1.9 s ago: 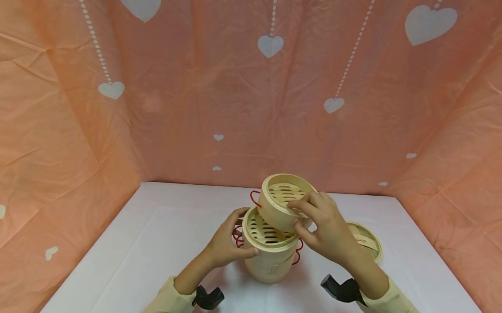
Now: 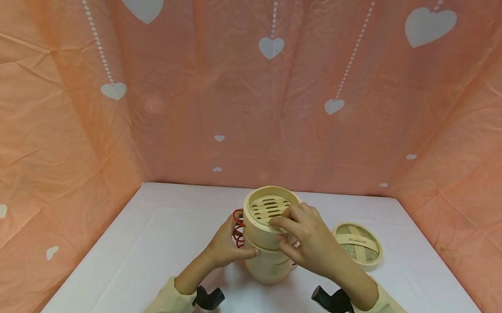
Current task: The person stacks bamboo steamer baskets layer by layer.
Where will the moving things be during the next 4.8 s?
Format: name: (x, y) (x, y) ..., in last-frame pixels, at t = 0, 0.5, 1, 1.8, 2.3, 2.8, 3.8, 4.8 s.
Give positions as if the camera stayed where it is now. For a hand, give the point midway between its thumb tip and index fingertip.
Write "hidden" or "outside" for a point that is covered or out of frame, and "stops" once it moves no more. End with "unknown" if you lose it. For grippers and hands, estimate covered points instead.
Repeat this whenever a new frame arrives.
right hand: (272, 232) (271, 234) (273, 236) (291, 222) (308, 219) (315, 221) (326, 237) (337, 253)

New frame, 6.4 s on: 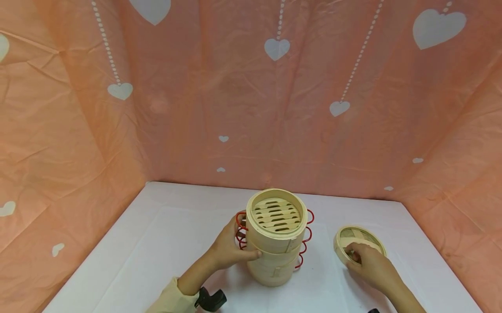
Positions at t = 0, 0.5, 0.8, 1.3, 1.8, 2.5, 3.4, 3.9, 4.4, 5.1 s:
woven bamboo steamer lid: (360, 248) (360, 248) (360, 247) (360, 244) (359, 240) (359, 229) (355, 213) (352, 206) (343, 200) (322, 190)
right hand: (343, 260) (346, 259) (347, 257) (349, 251) (349, 247) (348, 238) (345, 225) (342, 218) (335, 212) (318, 207)

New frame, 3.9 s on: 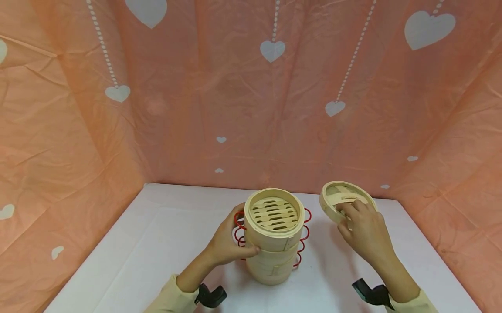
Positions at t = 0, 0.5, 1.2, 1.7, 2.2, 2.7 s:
woven bamboo steamer lid: (348, 204) (339, 198) (318, 188) (304, 192) (287, 198) (277, 206)
right hand: (339, 216) (332, 210) (315, 205) (302, 211) (288, 218) (279, 226)

